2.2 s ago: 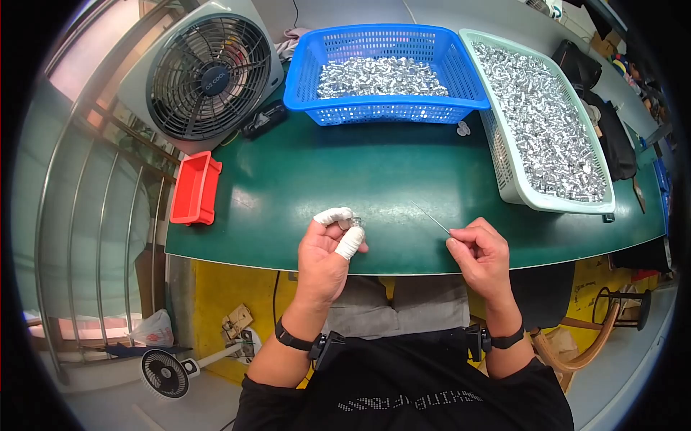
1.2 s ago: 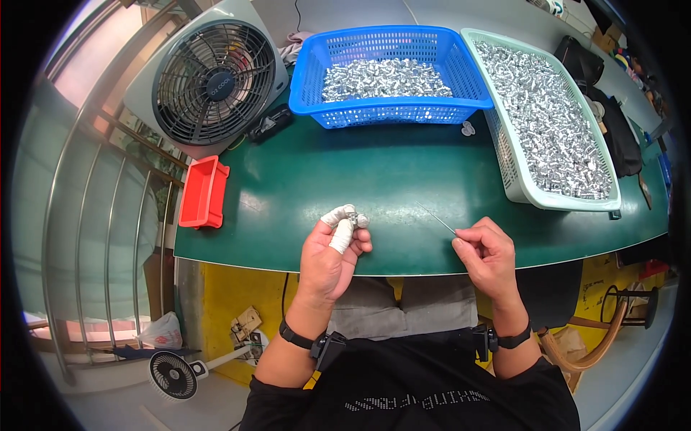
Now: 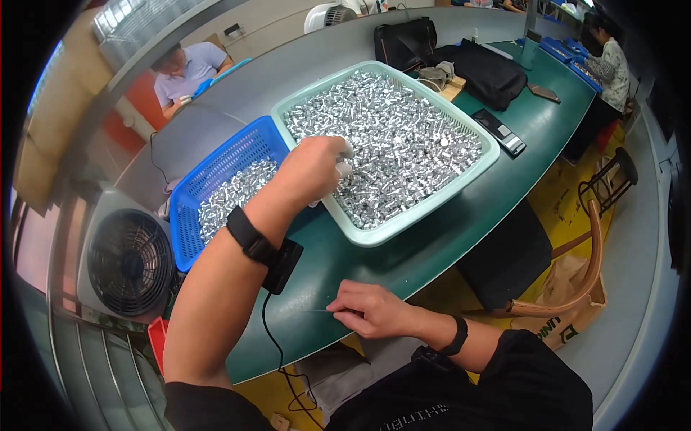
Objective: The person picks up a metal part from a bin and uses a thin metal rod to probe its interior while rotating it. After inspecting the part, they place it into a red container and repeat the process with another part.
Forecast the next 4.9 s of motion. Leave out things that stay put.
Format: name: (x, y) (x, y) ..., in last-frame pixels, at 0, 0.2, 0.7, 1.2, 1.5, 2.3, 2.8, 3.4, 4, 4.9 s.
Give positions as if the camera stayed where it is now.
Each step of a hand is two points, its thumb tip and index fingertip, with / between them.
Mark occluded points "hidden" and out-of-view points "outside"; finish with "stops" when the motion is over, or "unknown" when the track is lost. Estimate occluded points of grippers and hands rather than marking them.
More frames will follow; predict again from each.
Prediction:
thin metal rod: (317, 311) (315, 315) (317, 320) (297, 317) (286, 326) (290, 325) (294, 326) (298, 319) (296, 321) (299, 325)
small silver metal part: hidden hidden (327, 171) (255, 319) (257, 322) (270, 323) (278, 327) (283, 320) (283, 320) (268, 325)
left hand: (346, 168)/(344, 156) (352, 172)/(352, 164) (318, 186)/(322, 176) (252, 327)/(253, 317) (254, 330)/(255, 318) (265, 330)/(265, 319) (272, 329)/(275, 326) (276, 319)/(278, 323) (273, 324)/(274, 317) (261, 329)/(271, 321)
right hand: (340, 314)/(334, 310) (340, 318)/(337, 315) (343, 318)/(339, 314) (329, 327)/(322, 323) (317, 336)/(310, 332) (318, 332)/(311, 329) (313, 325)/(308, 323) (315, 318)/(315, 319) (317, 322)/(315, 322) (322, 333)/(319, 330)

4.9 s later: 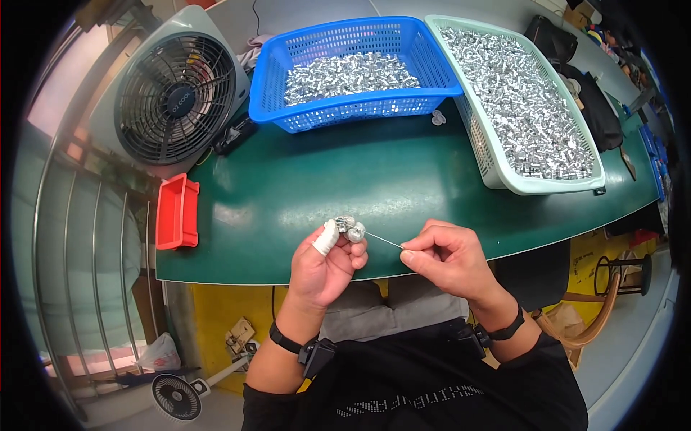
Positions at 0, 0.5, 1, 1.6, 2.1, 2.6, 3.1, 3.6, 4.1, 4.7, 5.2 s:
small silver metal part: (341, 225) (346, 228) (353, 230) (363, 237) (371, 245) (370, 240) (364, 241) (326, 222) (329, 222) (337, 231) (340, 227)
left hand: (329, 227)/(348, 223) (332, 229)/(354, 230) (340, 230)/(360, 230) (353, 233)/(361, 231) (361, 237)/(361, 239) (369, 237)/(370, 238) (350, 235)/(356, 240) (315, 221)/(331, 210) (317, 223)/(331, 211) (333, 233)/(338, 221) (335, 228)/(339, 220)

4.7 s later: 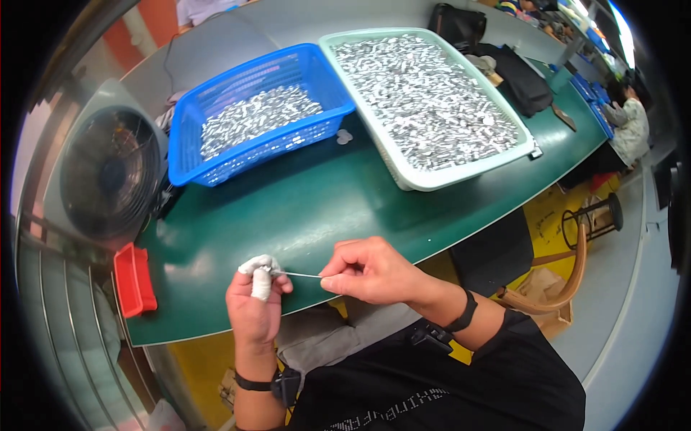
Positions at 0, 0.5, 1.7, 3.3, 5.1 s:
thin metal rod: (300, 275) (304, 272) (305, 270) (344, 222) (345, 222)
small silver metal part: (267, 269) (269, 265) (276, 267) (279, 262) (263, 262)
right hand: (330, 278)/(330, 277) (330, 280)/(331, 278) (329, 281)/(328, 279) (371, 240)/(370, 235) (371, 240)/(370, 235)

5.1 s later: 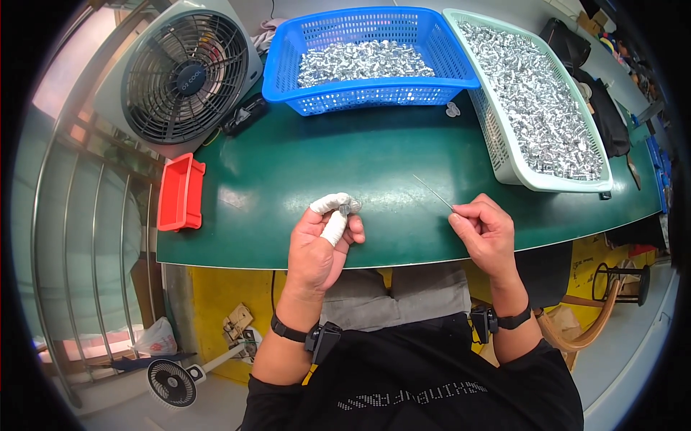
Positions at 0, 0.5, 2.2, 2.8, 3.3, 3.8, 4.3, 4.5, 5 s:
thin metal rod: (435, 194) (437, 202) (394, 218) (385, 223) (388, 224) (384, 227) (393, 222) (403, 216) (401, 215)
small silver metal part: hidden hidden (337, 199) (344, 202) (352, 206) (365, 217) (375, 214) (379, 205) (379, 207)
left hand: (340, 218)/(343, 199) (326, 86)/(311, 70) (327, 209)/(338, 196) (333, 211)/(348, 200) (341, 214)/(354, 204) (353, 222)/(362, 215) (363, 214)/(369, 214) (369, 206)/(374, 205) (368, 207)/(377, 203)
right hand: (455, 220)/(456, 214) (452, 221)/(451, 213) (422, 242)/(420, 235) (414, 248)/(411, 241) (417, 248)/(413, 241) (406, 237)/(407, 230) (413, 235)/(416, 230) (419, 231)/(420, 227) (422, 225)/(421, 226)

